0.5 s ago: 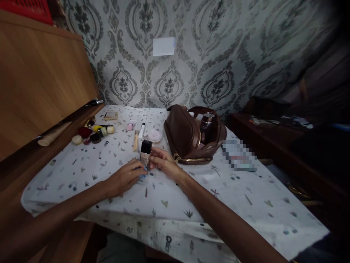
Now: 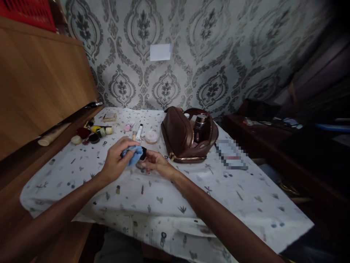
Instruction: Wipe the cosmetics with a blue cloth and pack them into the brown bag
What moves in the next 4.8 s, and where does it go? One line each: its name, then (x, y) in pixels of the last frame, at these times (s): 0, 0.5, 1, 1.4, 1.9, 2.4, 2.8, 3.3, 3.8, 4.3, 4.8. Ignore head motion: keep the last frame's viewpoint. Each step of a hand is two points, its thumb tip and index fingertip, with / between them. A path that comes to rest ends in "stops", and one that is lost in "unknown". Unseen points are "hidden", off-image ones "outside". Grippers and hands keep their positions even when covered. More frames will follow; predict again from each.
blue cloth: (135, 153) (143, 149) (138, 148) (141, 155) (144, 158) (180, 131) (198, 139) (196, 152) hidden hidden hidden
foundation bottle with black cap: (142, 157) (146, 158) (143, 153) (148, 150) (154, 153) (203, 131) (227, 117) (197, 124) (195, 127) stops
left hand: (135, 149)/(141, 146) (150, 152)/(140, 153) (144, 144)/(144, 142) (150, 163)/(147, 155) (149, 163)/(146, 157) (190, 141)/(179, 135) (191, 139)/(198, 138) (186, 152)/(200, 148) (190, 148)/(193, 148) (193, 154)/(199, 154) (191, 155)/(198, 155)
right hand: (141, 166)/(138, 156) (140, 164)/(144, 155) (141, 162)/(142, 155) (150, 152)/(147, 151) (149, 154)/(150, 145) (202, 127)/(202, 120) (227, 114)/(227, 109) (204, 131)/(201, 129) (202, 131)/(199, 130) stops

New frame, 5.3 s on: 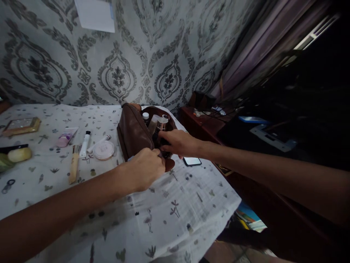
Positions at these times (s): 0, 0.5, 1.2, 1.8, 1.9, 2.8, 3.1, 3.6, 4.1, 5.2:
blue cloth: hidden hidden (130, 158) hidden hidden (127, 156) (128, 156) (152, 176) (154, 178) (154, 174)
foundation bottle with black cap: (159, 140) (162, 138) (166, 140) (165, 144) (165, 145) hidden hidden hidden hidden hidden
left hand: (153, 172)/(158, 168) (155, 171)/(161, 165) (152, 170)/(157, 166) (150, 171)/(160, 165) (150, 172)/(162, 163) (146, 172)/(147, 175) (146, 174)/(148, 175) (140, 168)/(152, 161) (146, 170)/(154, 164) (144, 170)/(154, 162)
right hand: (163, 147)/(162, 143) (165, 147)/(161, 137) (168, 144)/(162, 136) (167, 146)/(163, 140) (167, 146)/(164, 141) (169, 146)/(170, 140) (170, 146)/(168, 141) (171, 145)/(166, 143) (146, 145)/(148, 147) (152, 141)/(153, 142)

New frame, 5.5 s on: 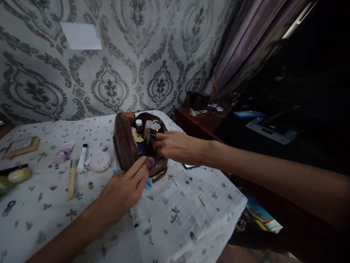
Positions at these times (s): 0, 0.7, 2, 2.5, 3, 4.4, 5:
blue cloth: (149, 183) (150, 174) hidden (149, 180) (150, 179) (124, 155) (121, 159)
left hand: (135, 181)/(148, 170) (141, 175)/(136, 177) unknown
right hand: (160, 154)/(165, 156) (164, 154)/(167, 157) (166, 155)/(169, 158) (167, 154)/(168, 158) (170, 155)/(166, 158) (155, 135)/(152, 133) (157, 135)/(155, 129)

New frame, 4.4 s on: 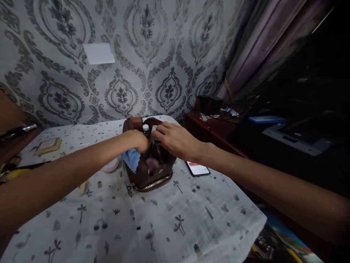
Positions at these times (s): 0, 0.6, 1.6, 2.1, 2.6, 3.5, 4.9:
blue cloth: (131, 159) (128, 162) (128, 162) (131, 161) (137, 162) (104, 162) (72, 202)
left hand: (143, 155)/(145, 151) (141, 155)/(141, 152) (140, 152)/(153, 151) (142, 154)/(149, 148) (162, 153)/(156, 152) (114, 139)/(117, 132) (75, 178)/(80, 176)
right hand: (160, 140)/(156, 138) (161, 141)/(159, 135) (160, 141)/(161, 136) (162, 146)/(157, 127) (164, 145)/(166, 126) (163, 149)/(156, 130) (158, 151)/(149, 135)

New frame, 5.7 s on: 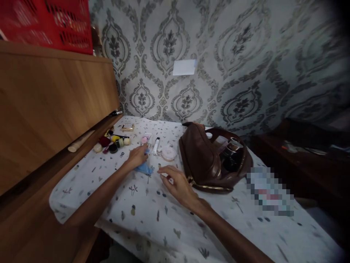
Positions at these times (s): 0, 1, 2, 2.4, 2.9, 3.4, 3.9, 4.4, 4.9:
blue cloth: (144, 167) (145, 151) (147, 169) (147, 169) (162, 174) (147, 171) (149, 169) (160, 163) (157, 165)
pink cosmetic tube: (145, 140) hidden (161, 162) (163, 161) (165, 173) (162, 166) (165, 162) (167, 164) (164, 163)
left hand: (145, 154)/(148, 149) (152, 138)/(148, 135) (157, 152)/(157, 156) (155, 154)/(155, 156) (167, 166)/(169, 163) (153, 153)/(152, 149) (152, 179)/(157, 155) (161, 163)/(165, 151) (160, 166)/(158, 165)
right hand: (162, 175)/(155, 174) (159, 169)/(158, 165) (170, 165)/(166, 157) (174, 161)/(171, 158) (159, 175)/(164, 170) (168, 166)/(168, 165) (172, 163)/(173, 162) (169, 166)/(170, 160) (171, 166)/(171, 161)

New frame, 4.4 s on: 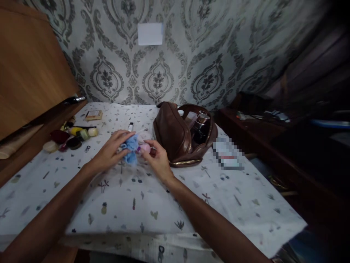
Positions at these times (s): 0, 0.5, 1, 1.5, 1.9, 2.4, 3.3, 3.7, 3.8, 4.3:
blue cloth: (130, 149) (129, 151) (131, 151) (125, 142) (130, 155) (122, 148) (130, 153) (147, 148) (154, 144) (183, 147)
pink cosmetic tube: (142, 148) (141, 148) (143, 147) (135, 150) (136, 153) (137, 146) (139, 150) (166, 142) (181, 135) (222, 120)
left hand: (130, 148)/(135, 135) (131, 152)/(130, 151) (129, 151)/(130, 148) (127, 142)/(128, 135) (134, 156)/(131, 154) (127, 148)/(127, 150) (135, 153)/(132, 154) (154, 147)/(148, 151) (160, 139)/(156, 147) (171, 143)/(193, 145)
right hand: (139, 150)/(141, 143) (141, 149)/(142, 144) (145, 143)/(147, 145) (136, 153)/(137, 144) (134, 155)/(134, 149) (141, 147)/(145, 139) (137, 149)/(140, 145) (172, 138)/(173, 129) (192, 130)/(188, 122) (229, 115)/(228, 110)

